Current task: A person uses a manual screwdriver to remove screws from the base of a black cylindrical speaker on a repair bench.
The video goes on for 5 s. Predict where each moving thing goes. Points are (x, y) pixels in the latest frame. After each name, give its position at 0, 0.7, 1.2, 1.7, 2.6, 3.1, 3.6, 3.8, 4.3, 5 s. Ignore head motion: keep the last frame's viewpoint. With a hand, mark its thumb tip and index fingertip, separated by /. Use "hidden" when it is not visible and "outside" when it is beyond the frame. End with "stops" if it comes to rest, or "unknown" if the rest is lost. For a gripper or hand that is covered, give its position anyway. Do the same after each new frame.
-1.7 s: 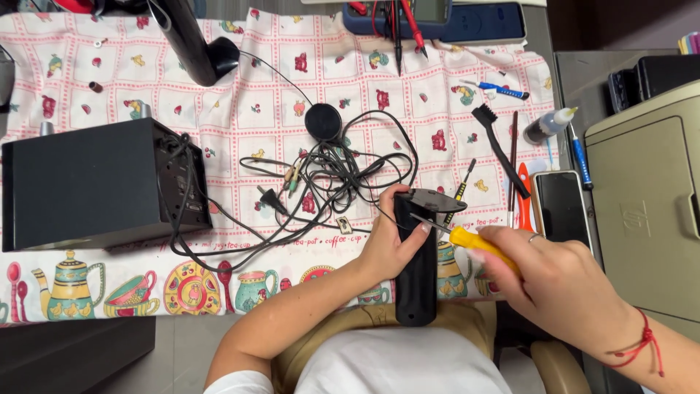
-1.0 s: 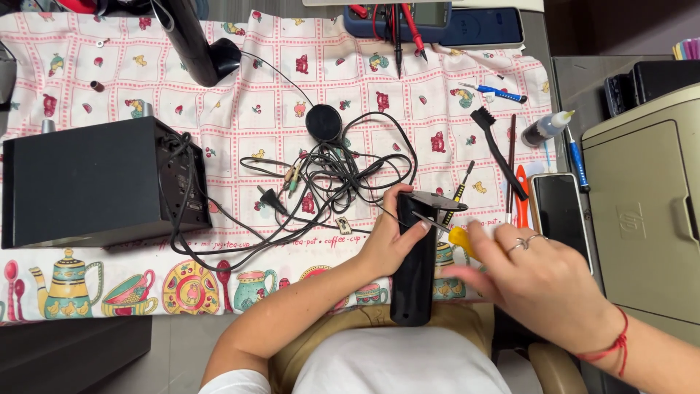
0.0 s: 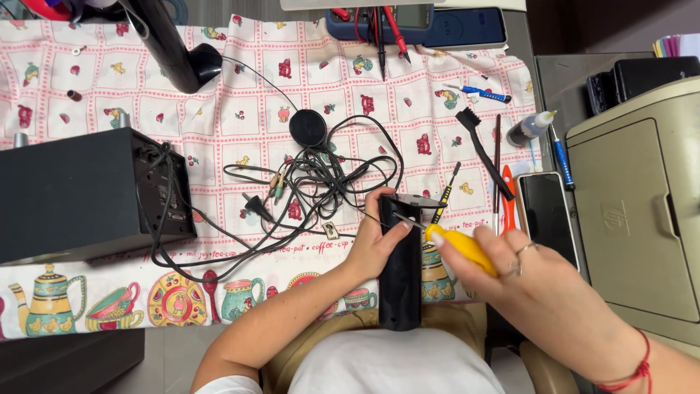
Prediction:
yellow-handled screwdriver: (453, 243) (442, 243) (448, 254) (444, 255) (447, 254) (444, 246) (448, 227) (442, 232) (440, 239) (442, 229)
left hand: (406, 223)/(393, 194) (404, 225)/(393, 195) (409, 230)/(397, 196) (410, 228)/(398, 195) (408, 228)/(396, 195) (406, 223)/(395, 189) (402, 217)/(385, 183) stops
right hand: (483, 282)/(446, 247) (488, 292)/(455, 268) (462, 286)/(462, 259) (476, 286)/(451, 270) (450, 284)/(451, 242) (458, 274)/(455, 251) (464, 220)/(472, 246) (443, 249)/(452, 220) (481, 263)/(441, 241) (448, 245)/(442, 224)

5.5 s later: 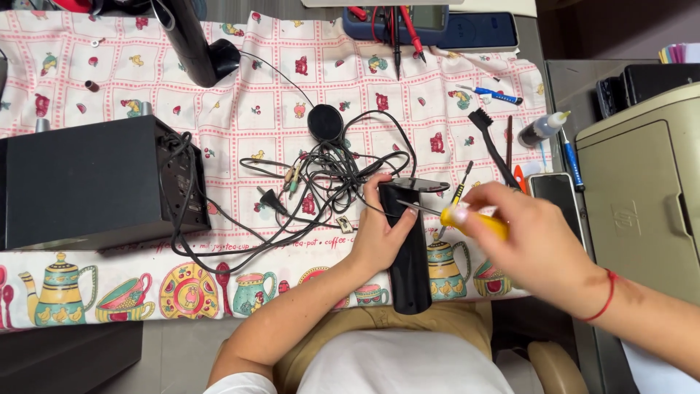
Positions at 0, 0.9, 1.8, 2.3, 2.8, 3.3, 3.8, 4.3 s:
yellow-handled screwdriver: (458, 220) (455, 218) (460, 212) (457, 214) (455, 205) (447, 216) (458, 218) (452, 224)
right hand: (459, 224)/(471, 208) (446, 225)/(456, 214) (494, 204)/(495, 215) (492, 238)/(485, 204) (471, 199)/(475, 190) (481, 243)/(467, 212) (463, 239)/(470, 211) (460, 240)/(465, 224)

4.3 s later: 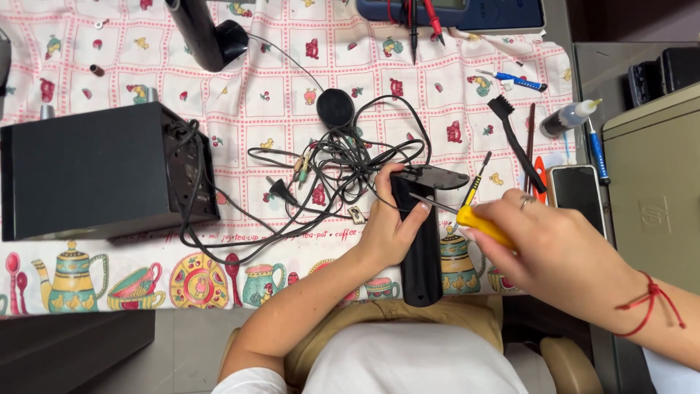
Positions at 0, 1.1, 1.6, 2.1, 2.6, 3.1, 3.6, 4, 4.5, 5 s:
black cylindrical speaker: (419, 238) (420, 242) (420, 248) (418, 247) (418, 241) (414, 242) (413, 242) (414, 245) (418, 249) (416, 256)
yellow-handled screwdriver: (470, 219) (538, 248) (549, 240) (539, 246) (491, 228) (467, 215) (474, 220) (472, 222) (473, 217) (479, 227)
left hand: (420, 204)/(402, 168) (420, 205)/(408, 168) (419, 213)/(412, 172) (414, 214)/(410, 172) (427, 207)/(411, 170) (427, 204)/(411, 173) (425, 206)/(409, 173) (426, 208)/(411, 177) (429, 211)/(409, 182) (431, 216)/(416, 186)
right hand: (479, 237)/(484, 220) (551, 269)/(546, 247) (559, 262)/(561, 236) (547, 265)/(548, 240) (512, 255)/(500, 228) (498, 272)/(479, 229) (484, 247)/(507, 216) (512, 225)/(490, 212) (485, 235)/(505, 230) (476, 244)/(488, 221)

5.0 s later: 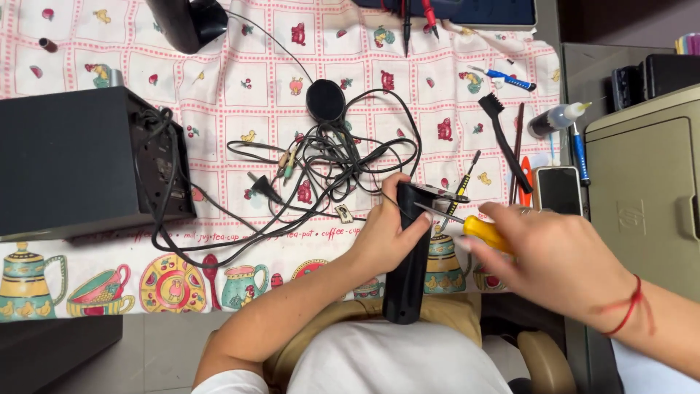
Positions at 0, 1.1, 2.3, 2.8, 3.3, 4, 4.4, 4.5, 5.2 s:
black cylindrical speaker: (408, 254) (411, 251) (411, 254) (412, 256) (414, 253) (414, 255) (401, 260) (399, 257) (395, 261)
yellow-handled screwdriver: (475, 227) (468, 225) (474, 226) (470, 219) (488, 258) (530, 250) (491, 229) (487, 232) (483, 249)
left hand: (424, 214)/(409, 181) (423, 214)/(406, 182) (426, 214)/(410, 185) (423, 215)/(406, 187) (433, 220)/(422, 184) (429, 217)/(426, 181) (404, 190)/(436, 189) (407, 189)/(442, 194) (415, 193)/(444, 203)
right hand: (472, 244)/(484, 220) (467, 221)/(467, 245) (476, 223)/(472, 240) (472, 231)/(488, 239) (482, 239)/(455, 275) (490, 254)/(497, 247) (457, 212)/(467, 213) (452, 212)/(465, 217) (443, 223)/(459, 227)

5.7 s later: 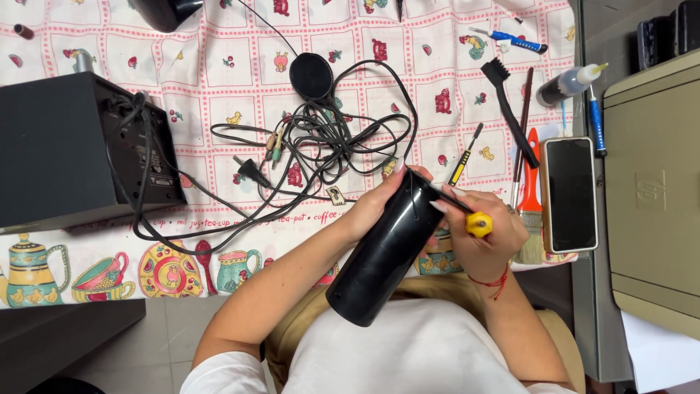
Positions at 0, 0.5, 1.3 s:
yellow-handled screwdriver: (479, 224) (518, 192) (512, 186)
left hand: (404, 167)/(439, 183) (396, 173)/(440, 198) (391, 157)/(430, 182)
right hand: (439, 194)/(457, 199) (484, 194)/(477, 169) (492, 177)/(481, 161)

